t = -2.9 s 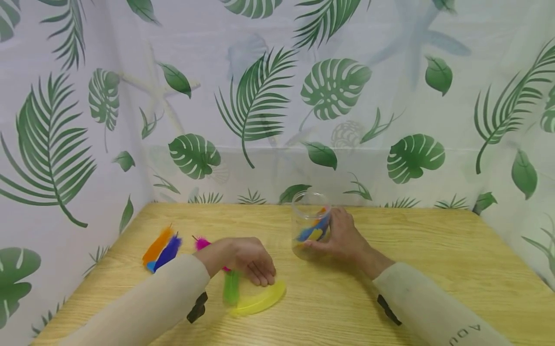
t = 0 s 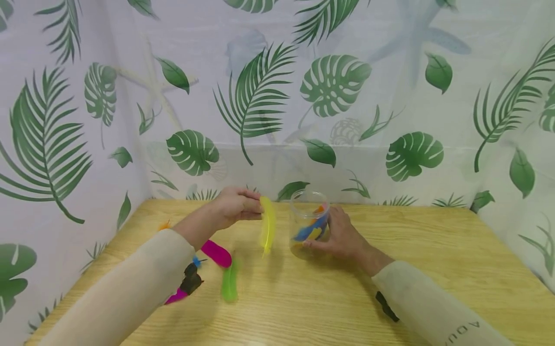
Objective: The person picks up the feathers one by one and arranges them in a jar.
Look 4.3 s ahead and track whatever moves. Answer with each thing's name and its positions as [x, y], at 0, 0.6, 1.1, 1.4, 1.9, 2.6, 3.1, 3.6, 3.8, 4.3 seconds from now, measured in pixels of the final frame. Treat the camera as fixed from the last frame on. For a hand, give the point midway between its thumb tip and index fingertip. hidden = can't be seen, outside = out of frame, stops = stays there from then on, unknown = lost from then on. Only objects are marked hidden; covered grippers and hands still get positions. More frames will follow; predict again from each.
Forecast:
yellow feather: [269, 224] [279, 184] [286, 181] [297, 193] [314, 225] stops
left hand: [273, 202] [276, 169] [281, 167] [290, 171] [287, 177] [262, 206] [260, 225] [254, 234] [252, 238] [246, 251]

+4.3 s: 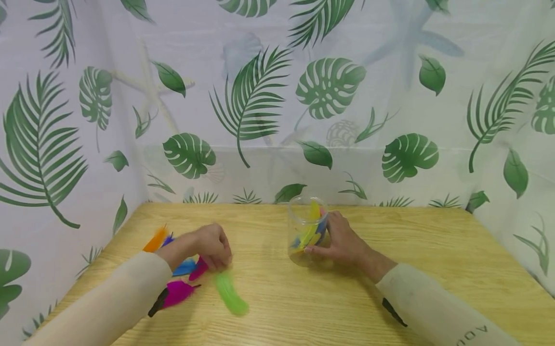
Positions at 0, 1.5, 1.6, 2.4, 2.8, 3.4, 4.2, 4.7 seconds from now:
light green feather: [229, 293] [235, 300] [235, 301] [253, 262] [254, 251] [250, 238] [258, 202] [276, 185]
left hand: [243, 253] [233, 283] [232, 282] [250, 264] [255, 253] [261, 244] [274, 209] [290, 194]

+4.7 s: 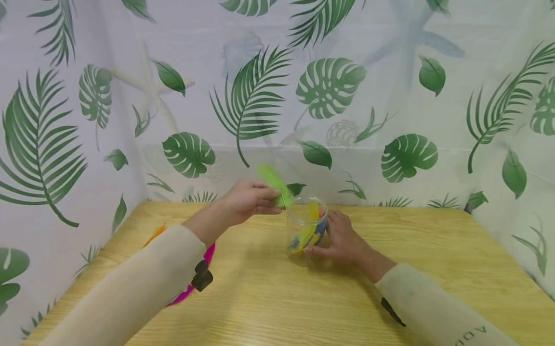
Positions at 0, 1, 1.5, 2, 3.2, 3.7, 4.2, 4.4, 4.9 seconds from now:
light green feather: [276, 185] [310, 223] stops
magenta feather: [209, 256] [209, 256] [209, 256] [209, 256] [207, 255] [209, 257] [222, 233] [220, 238] [231, 233]
left hand: [290, 193] [296, 182] [269, 191] [250, 203] [225, 231] [228, 236] [237, 226] [238, 224] [242, 225]

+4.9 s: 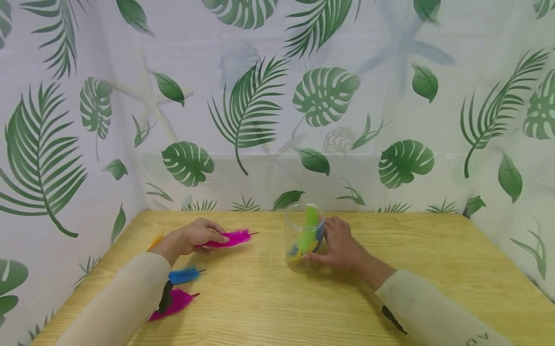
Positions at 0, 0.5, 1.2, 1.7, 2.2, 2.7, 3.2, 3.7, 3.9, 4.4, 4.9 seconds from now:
magenta feather: [228, 239] [231, 239] [227, 233] [226, 229] [235, 228] [243, 228] [263, 211] [278, 183] [283, 184] [293, 225] [293, 225]
left hand: [241, 232] [239, 228] [239, 217] [239, 215] [240, 215] [250, 210] [265, 193] [276, 166] [285, 166] [302, 177] [290, 181]

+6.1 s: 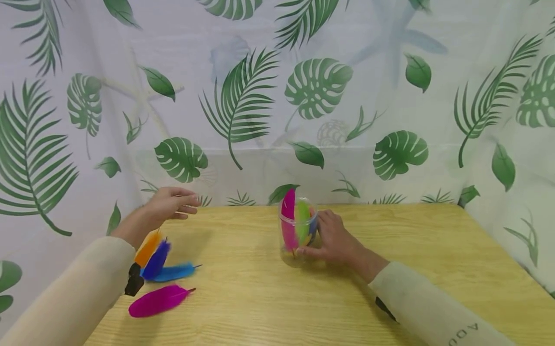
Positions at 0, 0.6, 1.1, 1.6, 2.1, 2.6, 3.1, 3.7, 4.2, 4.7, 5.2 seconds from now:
orange feather: [148, 248] [148, 248] [148, 248] [148, 248] [145, 251] [137, 241] [151, 230] [150, 224] [158, 221] [170, 213] [195, 207]
left hand: [213, 195] [192, 203] [170, 210] [158, 241] [160, 252] [159, 240] [168, 229] [171, 216] [179, 208] [191, 203] [210, 194]

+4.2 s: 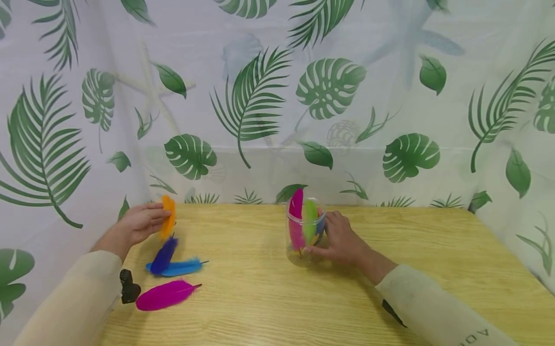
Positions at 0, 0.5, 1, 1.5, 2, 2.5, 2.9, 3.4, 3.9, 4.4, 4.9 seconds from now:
orange feather: [168, 217] [180, 209] [205, 204] [219, 203] [231, 202] [241, 202] [253, 200] [268, 196] [297, 177] [300, 226] [300, 226]
left hand: [187, 205] [199, 200] [218, 192] [230, 191] [243, 188] [255, 183] [267, 182] [283, 175] [307, 156] [314, 162] [291, 165]

